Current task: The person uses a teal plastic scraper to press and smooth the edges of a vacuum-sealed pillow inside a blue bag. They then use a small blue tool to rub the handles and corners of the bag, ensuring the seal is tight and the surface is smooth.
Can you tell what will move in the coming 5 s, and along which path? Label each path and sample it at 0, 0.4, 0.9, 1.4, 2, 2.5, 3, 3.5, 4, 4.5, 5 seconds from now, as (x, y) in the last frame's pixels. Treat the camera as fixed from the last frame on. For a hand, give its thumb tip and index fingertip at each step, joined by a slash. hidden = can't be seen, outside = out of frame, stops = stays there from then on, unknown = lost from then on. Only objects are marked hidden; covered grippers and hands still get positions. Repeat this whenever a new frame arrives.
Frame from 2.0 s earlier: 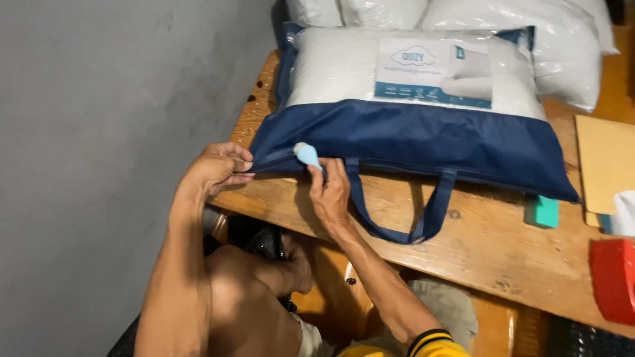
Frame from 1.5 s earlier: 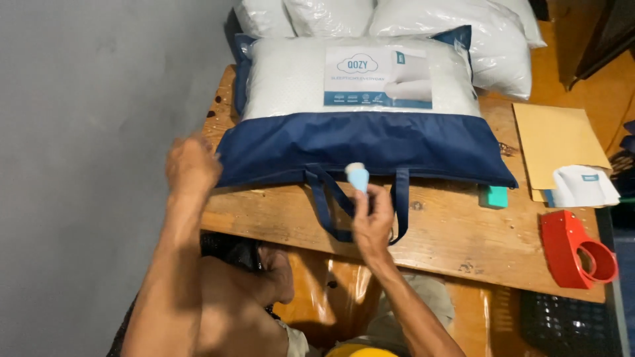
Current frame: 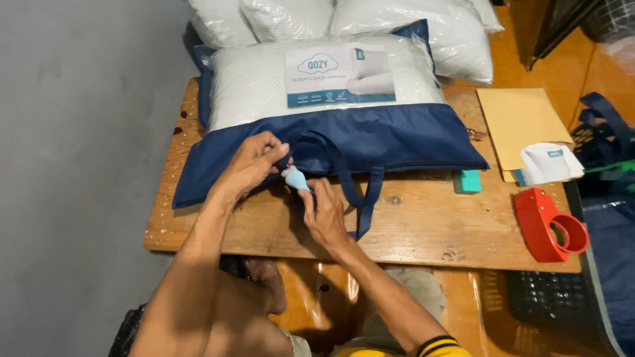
pillow in navy blue carry bag: (322, 107) (325, 111) (319, 114) (309, 113) (314, 115) (328, 112) (331, 116) (330, 114) (333, 117) (335, 115) (329, 110)
small light blue handled brush: (301, 184) (370, 173) (419, 164) (498, 164) (340, 218) (357, 216) (298, 254) (298, 243) (362, 227) (317, 236) (348, 216)
left hand: (290, 145)/(286, 152) (283, 144)/(280, 149) (273, 141)/(270, 145) (237, 131)/(236, 140) (318, 159)/(272, 106) (285, 195)/(258, 195) (275, 238)/(271, 236) (271, 237)/(265, 241) (298, 233)/(289, 242) (300, 231)/(286, 235) (302, 232)/(287, 233)
right hand: (302, 190)/(306, 186) (381, 183)/(376, 183) (422, 168)/(421, 166) (493, 163)/(486, 169) (323, 216)/(332, 226) (346, 216)/(354, 222) (295, 259)/(296, 254) (292, 247)/(297, 246) (365, 229)/(361, 231) (313, 239)/(313, 236) (346, 220)/(349, 218)

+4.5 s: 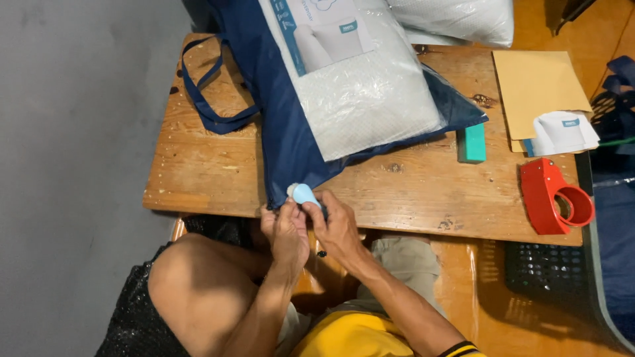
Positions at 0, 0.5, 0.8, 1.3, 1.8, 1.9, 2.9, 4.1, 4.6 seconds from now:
pillow in navy blue carry bag: (332, 74) (326, 68) (326, 67) (324, 69) (324, 68) (322, 71) (320, 69) (319, 69) (324, 67)
small light blue handled brush: (310, 200) (343, 182) (357, 184) (344, 189) (338, 188) (372, 173) (390, 167) (425, 164) (451, 158)
left hand: (294, 196)/(279, 199) (295, 196)/(280, 197) (308, 182)/(298, 179) (306, 185)/(310, 188) (302, 188)/(315, 183) (306, 184)/(320, 179) (317, 174)/(331, 176) (355, 156)/(366, 167) (379, 151)/(397, 169)
right hand: (305, 203)/(307, 201) (341, 185)/(345, 184) (357, 190)/(368, 178) (342, 193)/(347, 177) (334, 190)/(337, 176) (367, 176)/(372, 164) (388, 172)/(393, 157) (423, 167)/(430, 155) (449, 162)/(458, 151)

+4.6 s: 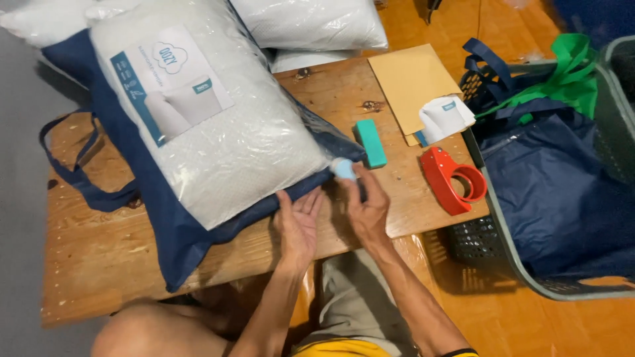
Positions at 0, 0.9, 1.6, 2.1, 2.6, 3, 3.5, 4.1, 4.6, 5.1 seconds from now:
pillow in navy blue carry bag: (193, 124) (193, 118) (197, 120) (200, 128) (200, 104) (223, 139) (208, 149) (214, 155) (185, 203) (178, 204)
small light blue handled brush: (348, 175) (371, 161) (372, 166) (322, 193) (240, 168) (147, 297) (403, 113) (388, 152) (388, 152) (385, 140)
left hand: (278, 189)/(302, 200) (327, 161)/(349, 158) (316, 189)/(329, 198) (232, 256)/(186, 243) (208, 218)/(193, 210) (283, 244)/(294, 242) (268, 277)/(270, 246) (179, 233)/(172, 233) (62, 247)/(50, 250) (127, 224)/(70, 216)
right hand: (347, 180)/(353, 166) (362, 168)/(367, 156) (367, 171)/(371, 157) (315, 195)/(308, 194) (207, 187)/(215, 161) (150, 319)/(160, 285) (408, 120)/(410, 106) (312, 159)/(323, 145) (245, 340)/(248, 288) (356, 150)/(374, 137)

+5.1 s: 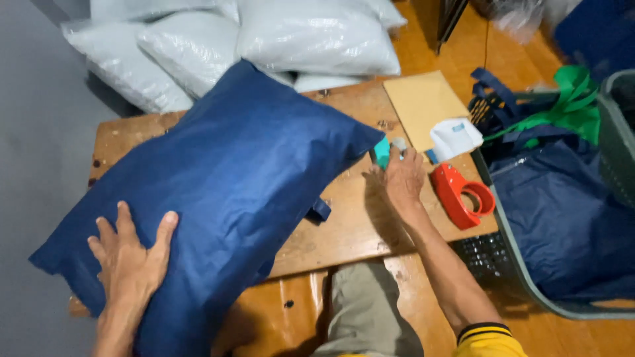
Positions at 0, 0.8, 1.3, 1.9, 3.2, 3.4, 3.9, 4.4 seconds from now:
pillow in navy blue carry bag: (213, 198) (212, 189) (212, 186) (224, 183) (222, 184) (218, 188) (217, 184) (220, 182)
small light blue handled brush: (401, 153) (432, 108) (434, 125) stops
teal rectangular block brush: (381, 153) (381, 153) (383, 145) (207, 202) (244, 116) (303, 93) (275, 107) (338, 123)
left hand: (171, 210)/(120, 202) (168, 218)/(105, 204) (145, 206)/(62, 198) (222, 218)/(182, 160) (223, 199)/(168, 161) (224, 197)/(167, 160) (231, 205)/(184, 149) (239, 214)/(194, 155)
right hand: (372, 162)/(389, 152) (433, 124)/(432, 116) (389, 165)/(389, 147) (223, 215)/(207, 193) (250, 140)/(238, 121) (305, 104)/(304, 88) (283, 132)/(288, 109) (336, 126)/(339, 116)

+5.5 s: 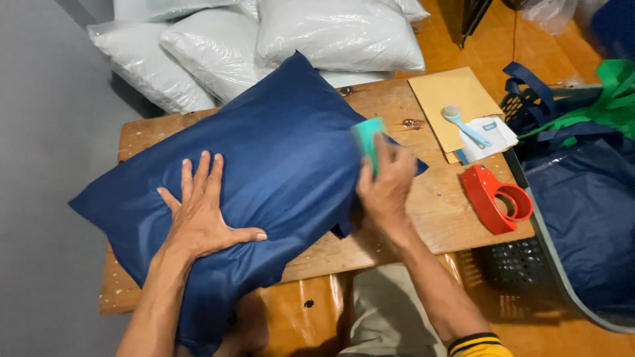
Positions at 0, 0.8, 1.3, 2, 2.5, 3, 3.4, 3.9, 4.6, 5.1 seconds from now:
pillow in navy blue carry bag: (250, 188) (248, 181) (244, 180) (243, 183) (242, 181) (244, 181) (235, 185) (227, 190) stops
teal rectangular block brush: (371, 144) (323, 203) (356, 153) (395, 94) (383, 150) (364, 168) (345, 107) (269, 111) (231, 109) (313, 67)
left hand: (266, 237)/(218, 154) (271, 250)/(240, 154) (271, 255)/(240, 158) (274, 260)/(245, 165) (275, 261)/(248, 164) (257, 201)/(192, 141) (279, 216)/(187, 158) (280, 221)/(177, 167) (258, 188)/(162, 160) (264, 193)/(173, 169)
right hand: (361, 168)/(372, 146) (330, 213)/(339, 196) (351, 170)/(369, 154) (390, 90)/(389, 79) (386, 154)/(384, 140) (360, 189)/(374, 159) (342, 124)/(338, 99) (279, 135)/(259, 114) (249, 128)/(242, 105) (316, 85)/(311, 62)

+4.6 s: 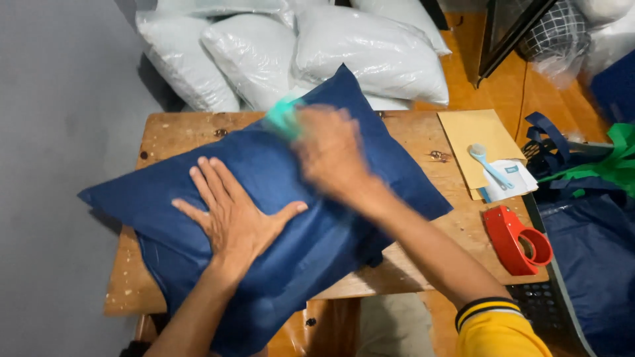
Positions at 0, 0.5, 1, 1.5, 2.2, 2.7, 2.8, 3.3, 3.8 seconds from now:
teal rectangular block brush: (289, 121) (365, 91) (336, 82) (310, 87) (326, 64) (367, 71) (345, 73) (354, 76) (360, 78)
left hand: (303, 204)/(210, 162) (307, 209)/(218, 172) (307, 214)/(247, 170) (305, 215)/(250, 171) (306, 215)/(244, 173) (304, 212)/(242, 171) (306, 213)/(240, 171) (308, 219)/(238, 176) (305, 221)/(238, 175)
right hand: (302, 143)/(301, 119) (365, 108)/(363, 86) (337, 103)/(337, 93) (315, 88)/(315, 85) (339, 90)/(327, 79) (364, 85)/(364, 69) (343, 88)/(344, 77) (321, 91)/(318, 86) (358, 84)/(354, 77)

